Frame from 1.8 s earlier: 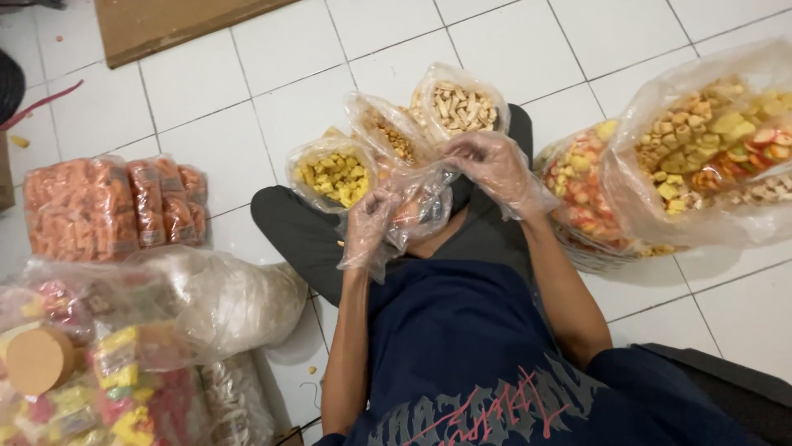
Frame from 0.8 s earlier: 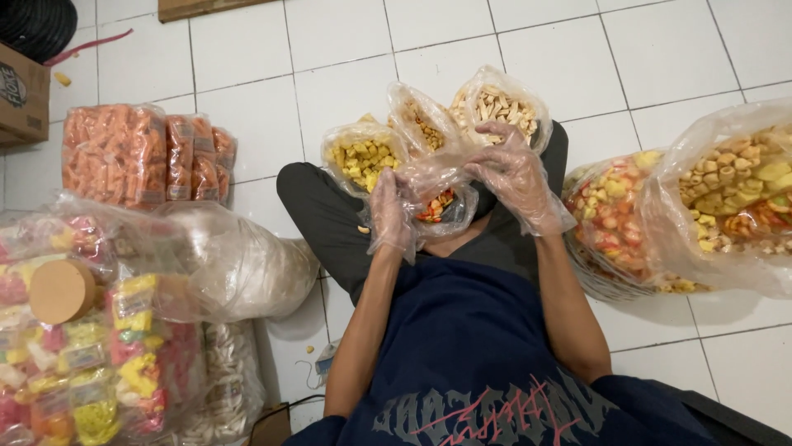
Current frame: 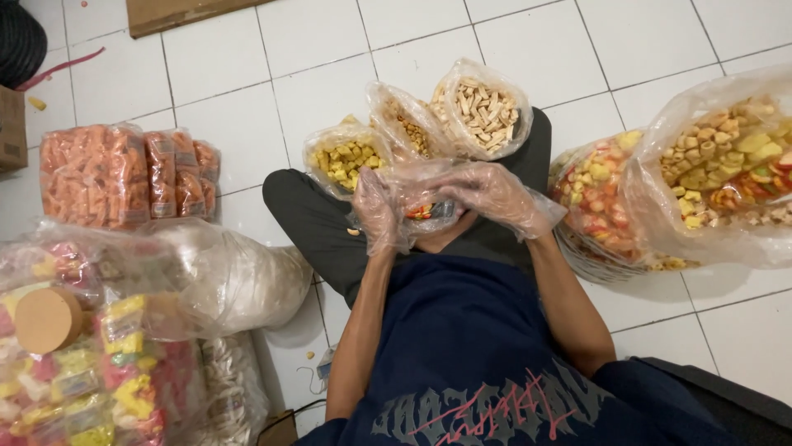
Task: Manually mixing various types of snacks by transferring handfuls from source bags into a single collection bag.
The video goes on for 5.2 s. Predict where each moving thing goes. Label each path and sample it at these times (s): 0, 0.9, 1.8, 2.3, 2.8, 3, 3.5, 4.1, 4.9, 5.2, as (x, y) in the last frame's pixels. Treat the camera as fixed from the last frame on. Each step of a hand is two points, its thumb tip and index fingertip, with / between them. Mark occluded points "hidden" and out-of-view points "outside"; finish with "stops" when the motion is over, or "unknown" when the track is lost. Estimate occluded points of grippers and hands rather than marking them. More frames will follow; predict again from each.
small clear plastic bag: (418, 183) (430, 178) (448, 170) (437, 172) (441, 172) stops
first pinch of beige snack sticks: hidden hidden hidden hidden hidden hidden (486, 125) (479, 130) (434, 188) (435, 191)
left hand: (360, 172)/(382, 190) (394, 152)/(411, 161) (422, 169)/(443, 170) (413, 169)/(428, 177) (419, 172)/(435, 179) (418, 173)/(435, 179) (412, 171)/(432, 176) stops
right hand: (440, 198)/(432, 188) (459, 192)/(451, 179) (483, 163)/(479, 159) (472, 121)/(470, 108) (470, 130)/(477, 120) (476, 133)/(479, 124) (484, 132)/(476, 120) (476, 136)/(469, 122) (492, 114)/(493, 107) (479, 143)/(478, 138)

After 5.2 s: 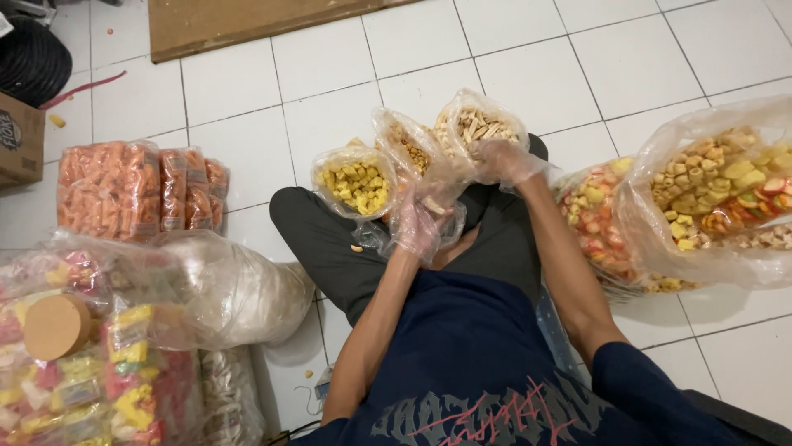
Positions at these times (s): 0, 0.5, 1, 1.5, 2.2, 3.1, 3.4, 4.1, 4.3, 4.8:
pinch of beige snack sticks: hidden hidden hidden (491, 146) (458, 154) (459, 166) hidden hidden hidden hidden
right hand: (476, 160)/(475, 156) (466, 175)/(466, 164) (483, 170)/(480, 168) (488, 159)/(484, 150) (468, 165)/(460, 163) (454, 161)/(454, 155) (482, 133)/(481, 130) (481, 173)/(484, 165) (477, 169)/(480, 162) (477, 159)/(473, 153)

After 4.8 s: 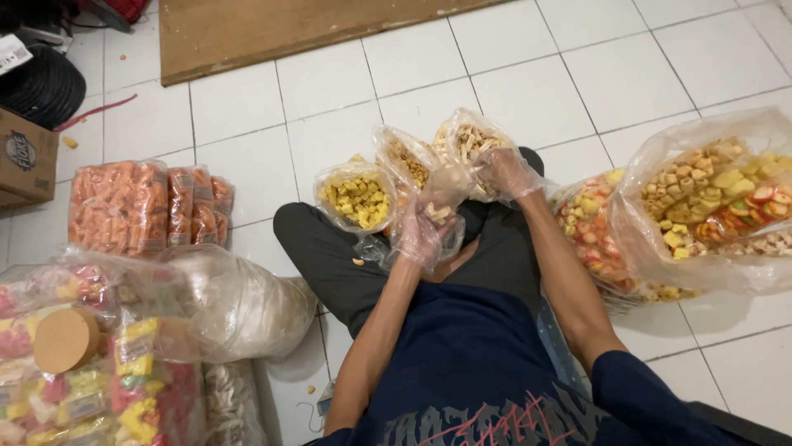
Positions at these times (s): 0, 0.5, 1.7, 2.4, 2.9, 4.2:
pinch of beige snack sticks: hidden (483, 160) (460, 161) (477, 172) (463, 165) hidden
right hand: (475, 170)/(471, 164) (480, 169)/(478, 160) (456, 164)/(454, 152) (458, 177)/(452, 161) (454, 188)/(454, 176) (456, 212)/(434, 194)

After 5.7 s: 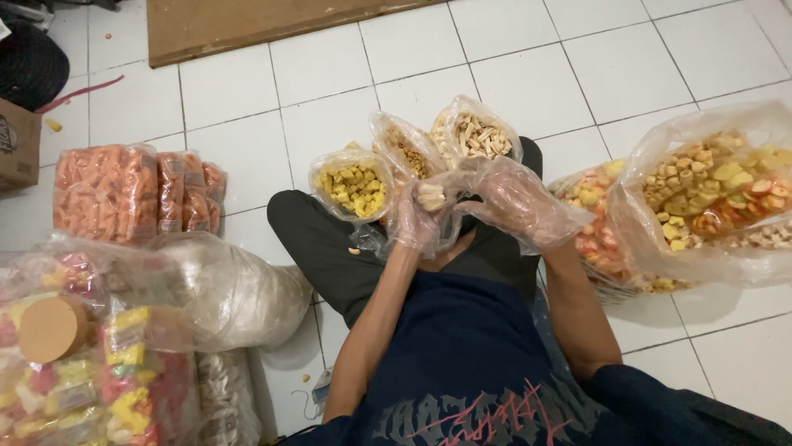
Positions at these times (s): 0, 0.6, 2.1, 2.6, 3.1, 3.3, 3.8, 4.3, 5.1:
pinch of beige snack sticks: hidden hidden (473, 160) (497, 132) (475, 169) (471, 180) (459, 179) (450, 179) (447, 192)
right hand: (464, 212)/(458, 186) (466, 166)/(460, 153) (475, 160)/(464, 155) (496, 146)/(490, 147) (485, 175)/(482, 180) (485, 180)/(484, 189) (470, 172)/(467, 175) (464, 188)/(462, 174) (462, 218)/(468, 211)

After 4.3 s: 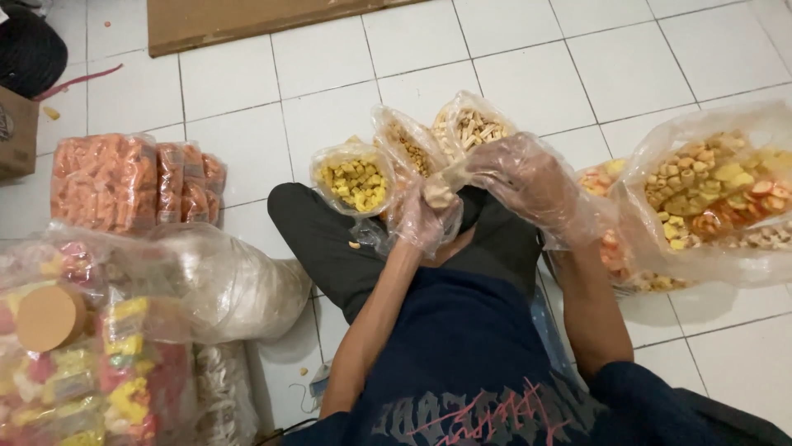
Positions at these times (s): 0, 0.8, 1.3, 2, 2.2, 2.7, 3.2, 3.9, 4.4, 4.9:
pinch of beige snack sticks: hidden hidden hidden hidden hidden hidden (481, 149) (496, 137) (464, 168) (455, 180)
right hand: (469, 182)/(467, 169) (466, 213)/(472, 206) (469, 196)/(473, 191) (480, 159)/(477, 150) (476, 164)/(473, 155) (475, 172)/(471, 162) (474, 157)/(472, 152) (502, 132)/(491, 121) (473, 177)/(463, 170) (475, 191)/(471, 176)

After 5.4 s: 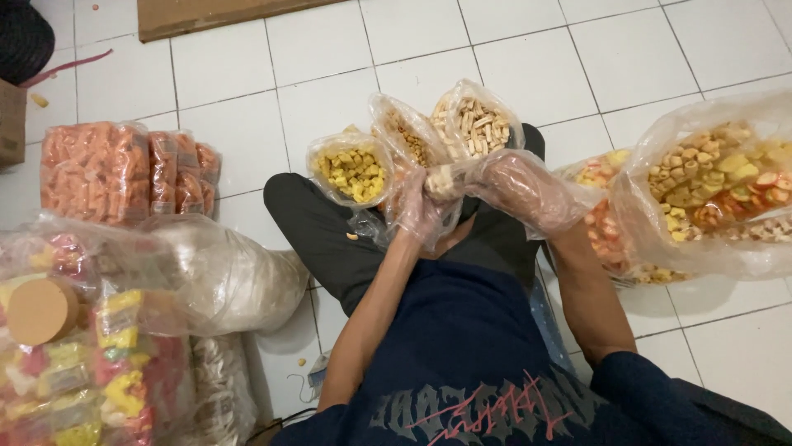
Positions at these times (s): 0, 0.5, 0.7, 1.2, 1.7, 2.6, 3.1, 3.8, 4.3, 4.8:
beige snack stick: hidden hidden hidden hidden (482, 132) (516, 114) (471, 152) (445, 174) hidden hidden
right hand: (468, 195)/(473, 180) (468, 198)/(473, 184) (474, 192)/(479, 179) (459, 193)/(471, 176) (482, 136)/(480, 129) (511, 119)/(522, 108) (457, 162)/(463, 150) (472, 193)/(470, 170) (469, 138)/(465, 133) (477, 143)/(471, 139)

